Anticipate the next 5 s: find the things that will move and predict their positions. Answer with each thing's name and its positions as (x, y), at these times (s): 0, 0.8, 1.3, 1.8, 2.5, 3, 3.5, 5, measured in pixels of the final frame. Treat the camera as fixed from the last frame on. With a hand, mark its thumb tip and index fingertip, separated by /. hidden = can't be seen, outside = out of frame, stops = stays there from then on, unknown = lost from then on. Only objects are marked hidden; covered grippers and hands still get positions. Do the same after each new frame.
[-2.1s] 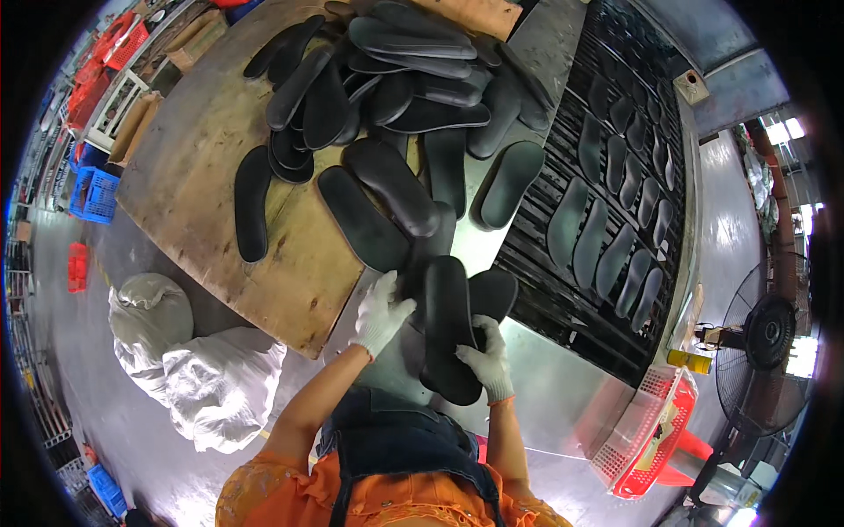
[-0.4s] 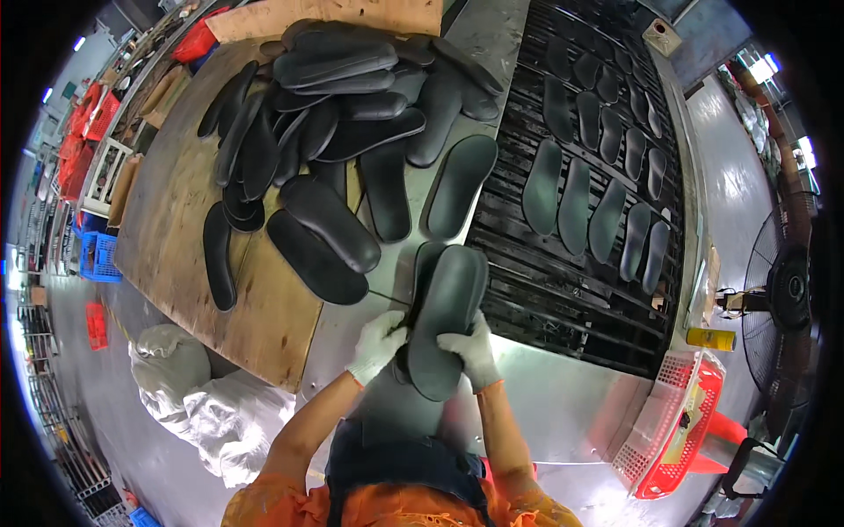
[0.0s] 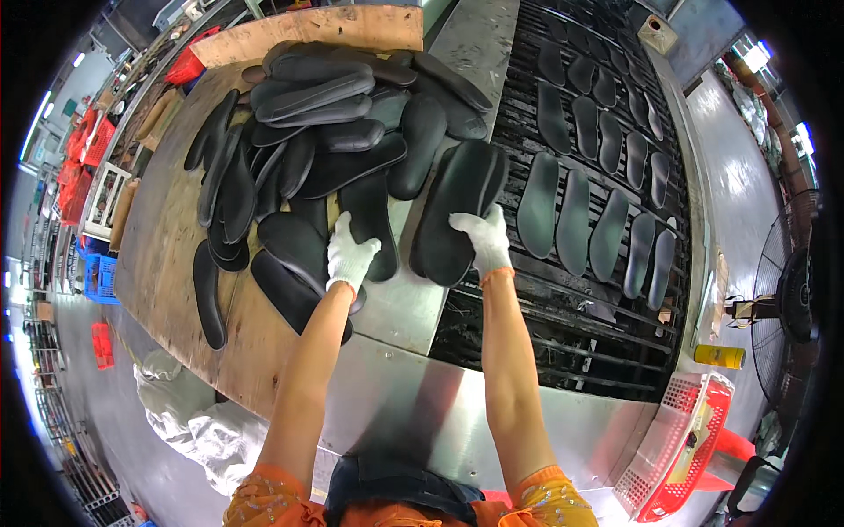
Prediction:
stack of black insoles: (462, 211) (433, 347) (562, 324) (600, 333) (633, 322) (668, 281) stops
black insole: (369, 227) (382, 333) (490, 312) (509, 299) (515, 289) (518, 281) (542, 210) (542, 210)
black insole: (435, 217) (390, 321) (536, 313) (580, 224) stops
black insole: (301, 253) (301, 253) (301, 253) (301, 253) (301, 253) (301, 253) (301, 253) (334, 304)
black insole: (290, 295) (290, 295) (290, 295) (290, 295) (290, 295) (290, 295) (290, 295) (308, 316)
left hand: (373, 240)/(349, 214) (385, 373)/(378, 334) (474, 341)/(475, 320) (497, 325)/(496, 307) (507, 316)/(503, 298) (513, 298)/(505, 281) (453, 323)/(445, 304) (248, 252)/(235, 246)
right hand: (458, 219)/(477, 206) (433, 370)/(438, 332) (561, 338)/(565, 316) (603, 344)/(608, 332) (619, 336)/(652, 322) (598, 324)/(623, 302) (497, 387)/(502, 369) (350, 341)/(346, 318)

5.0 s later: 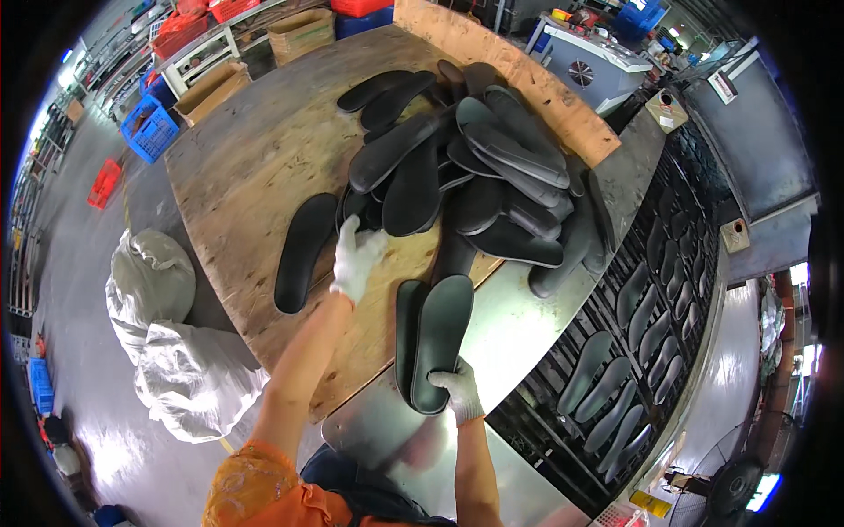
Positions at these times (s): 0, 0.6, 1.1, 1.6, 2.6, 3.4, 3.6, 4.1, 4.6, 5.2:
black insole: (442, 343) (446, 352) (457, 398) (415, 381) (540, 465) (590, 467) (596, 476) (597, 457) (603, 460) (619, 462)
black insole: (410, 339) (413, 345) (426, 380) (389, 363) (534, 455) (587, 464) (596, 471) (597, 452) (601, 457) (611, 453)
black insole: (411, 188) (403, 223) (375, 379) (352, 360) (521, 439) (543, 418) (545, 415) (550, 410) (558, 406) (584, 389)
left hand: (380, 242)/(360, 222) (382, 247)/(372, 230) (365, 416)/(351, 389) (336, 380)/(340, 362) (448, 466)/(445, 457) (503, 426)/(507, 415) (506, 427)/(510, 414) (509, 424)/(513, 415) (513, 423)/(516, 411) (517, 426)/(518, 415)
right hand: (429, 377)/(430, 353) (433, 389)/(436, 363) (428, 432)/(434, 404) (394, 410)/(402, 384) (503, 470)/(513, 451) (570, 473)/(577, 461) (576, 479)/(584, 471) (577, 464)/(586, 456) (589, 471)/(594, 469) (604, 479)/(611, 478)

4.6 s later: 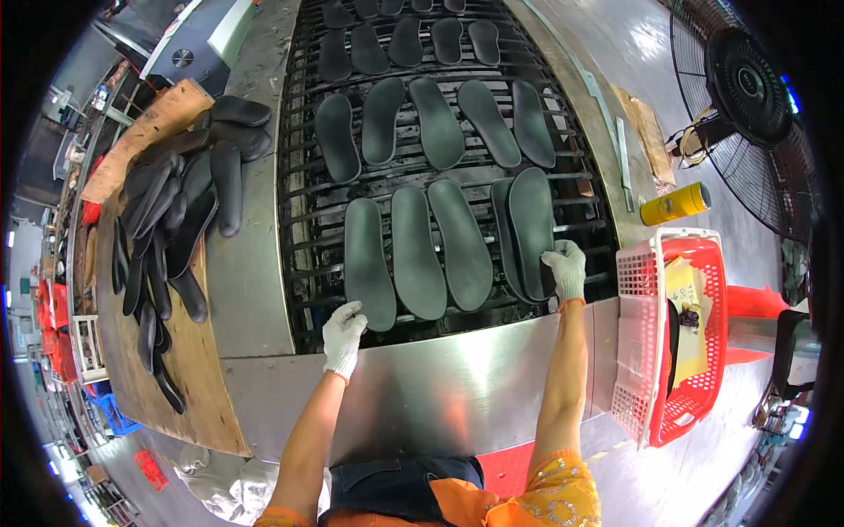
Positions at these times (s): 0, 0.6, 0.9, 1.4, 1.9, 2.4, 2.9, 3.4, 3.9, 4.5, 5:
black insole: (533, 232) (565, 210) (522, 112) stops
black insole: (506, 240) (480, 113) stops
black insole: (369, 263) (359, 225) stops
pile of black insoles: (161, 200) (161, 200) (161, 200) (161, 200) (168, 205) (186, 220) (211, 308) (199, 335) (189, 291) stops
left hand: (362, 317)/(358, 303) (354, 322)/(349, 310) (307, 342)/(305, 332) (168, 334)/(163, 328) (138, 263)/(131, 257) (149, 249)/(140, 238) (177, 319)/(163, 301) (172, 356)/(169, 350) (188, 376)/(187, 368) (189, 370)/(193, 365) (191, 376)/(194, 368)
right hand: (542, 255)/(548, 246) (572, 243)/(583, 233) (470, 251)/(476, 229) (222, 240)/(222, 219) (163, 154)/(174, 137) (173, 167)/(188, 153) (192, 257)/(198, 232) (195, 339)/(188, 304) (232, 374)/(194, 337) (213, 329)/(193, 298) (218, 375)/(215, 348)

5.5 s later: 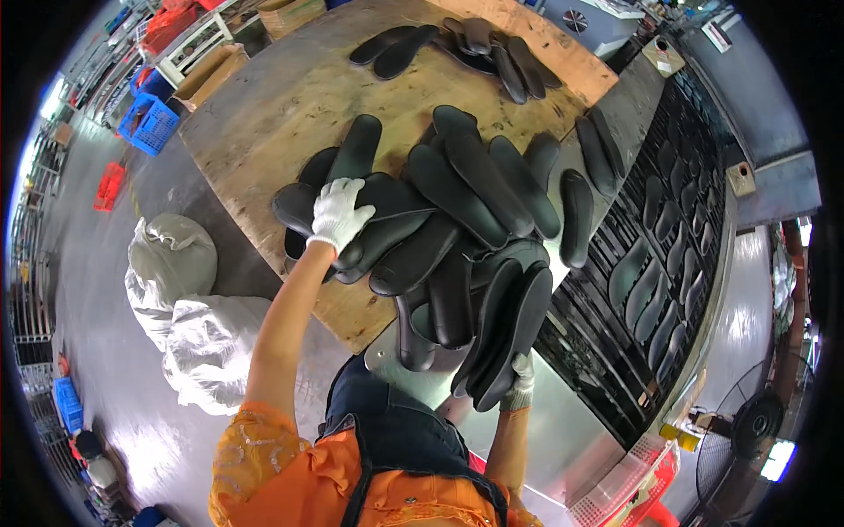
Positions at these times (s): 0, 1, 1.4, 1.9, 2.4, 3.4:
stack of black insoles: (508, 335) (527, 361) (553, 365) (615, 387) (647, 379) (665, 387)
black insole: (382, 200) (438, 193) (447, 214) (522, 315) (607, 346) (592, 315)
left hand: (369, 210)/(361, 185) (411, 191)/(410, 172) (423, 212)/(424, 190) (482, 310)/(474, 301) (585, 338)/(578, 332) (566, 306)/(559, 300)
right hand: (516, 359)/(510, 330) (515, 392)/(519, 371) (527, 378)/(529, 360) (585, 383)/(588, 375) (622, 374)/(621, 370) (633, 398)/(645, 402)

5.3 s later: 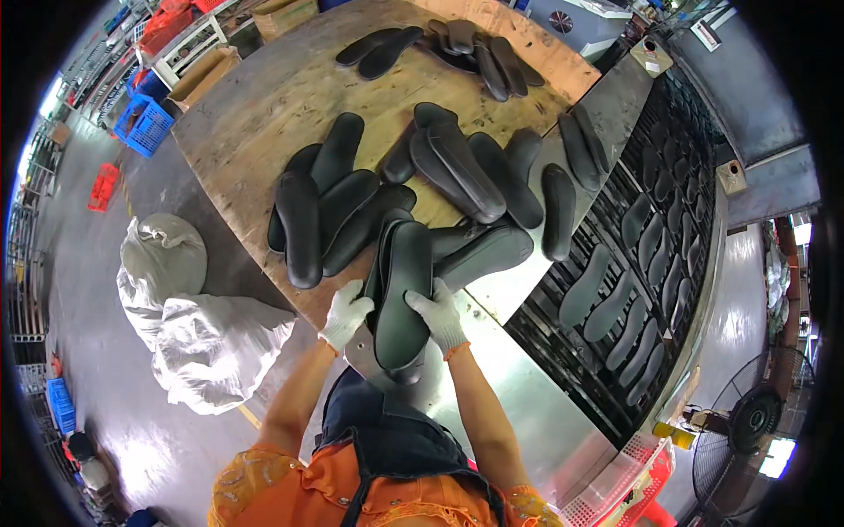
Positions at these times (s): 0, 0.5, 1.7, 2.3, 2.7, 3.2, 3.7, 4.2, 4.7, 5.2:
stack of black insoles: (401, 292) (451, 345) (502, 374) (523, 393) (527, 385) (597, 388) (601, 382) (621, 366) (640, 385) (634, 369)
black insole: (484, 257) (484, 257) (518, 311) (520, 321) (540, 329) (597, 362) (587, 337) (590, 332) (589, 324) (592, 318)
black insole: (451, 241) (451, 241) (511, 271) (516, 277) (528, 292) (572, 382) (614, 346) stops
left hand: (369, 302)/(367, 295) (397, 322)/(394, 304) (475, 334)/(468, 292) (472, 335)/(467, 306) (487, 339)/(482, 311) (546, 354)/(543, 339) (534, 335)/(531, 323) (537, 331)/(533, 319) (534, 323)/(531, 310) (538, 318)/(533, 304)
right hand: (409, 293)/(415, 283) (450, 362)/(455, 329) (491, 384)/(506, 370) (513, 398)/(522, 378) (515, 389)/(524, 366) (590, 392)/(593, 382) (606, 391)/(609, 388) (595, 370)/(626, 366) (617, 384)/(638, 386) (611, 369)/(626, 371)

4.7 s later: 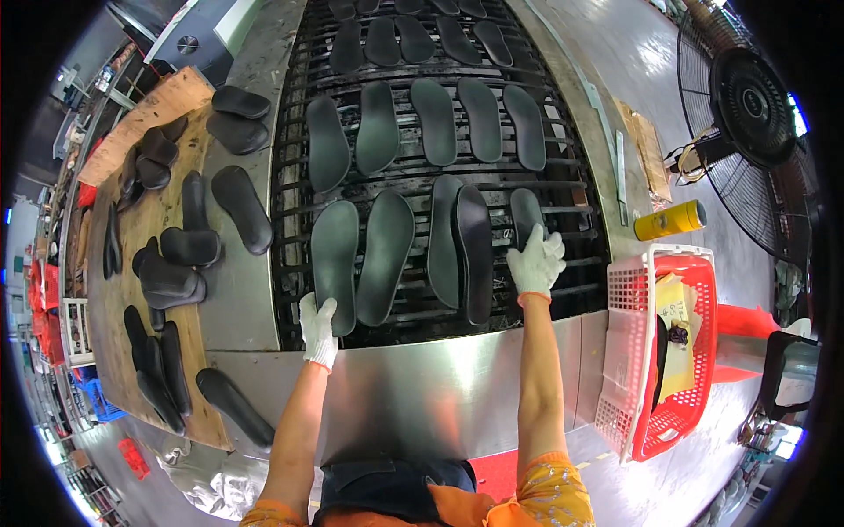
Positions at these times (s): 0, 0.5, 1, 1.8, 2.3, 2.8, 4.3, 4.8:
stack of black insoles: (527, 227) (503, 217) (494, 208) stops
black insole: (335, 266) (333, 257) (326, 250) (272, 236) stops
stack of black insoles: (171, 282) (171, 282) (171, 282) (171, 282) (168, 283) (158, 271) (228, 314) (237, 324)
black insole: (160, 399) (160, 399) (160, 399) (160, 399) (160, 399) (160, 399) (166, 374) (178, 380)
left hand: (330, 301)/(322, 291) (328, 294)/(318, 285) (350, 287)/(330, 272) (213, 312)/(207, 311) (195, 301)/(195, 298) (201, 320)/(203, 310) (171, 396)/(164, 392) (186, 401)/(182, 391)
right hand: (508, 249)/(540, 222) (484, 240)/(510, 220) (419, 262)/(434, 241) (231, 257)/(233, 221) (195, 281)/(193, 252) (209, 296)/(193, 263) (256, 346)/(267, 315) (264, 356)/(278, 329)

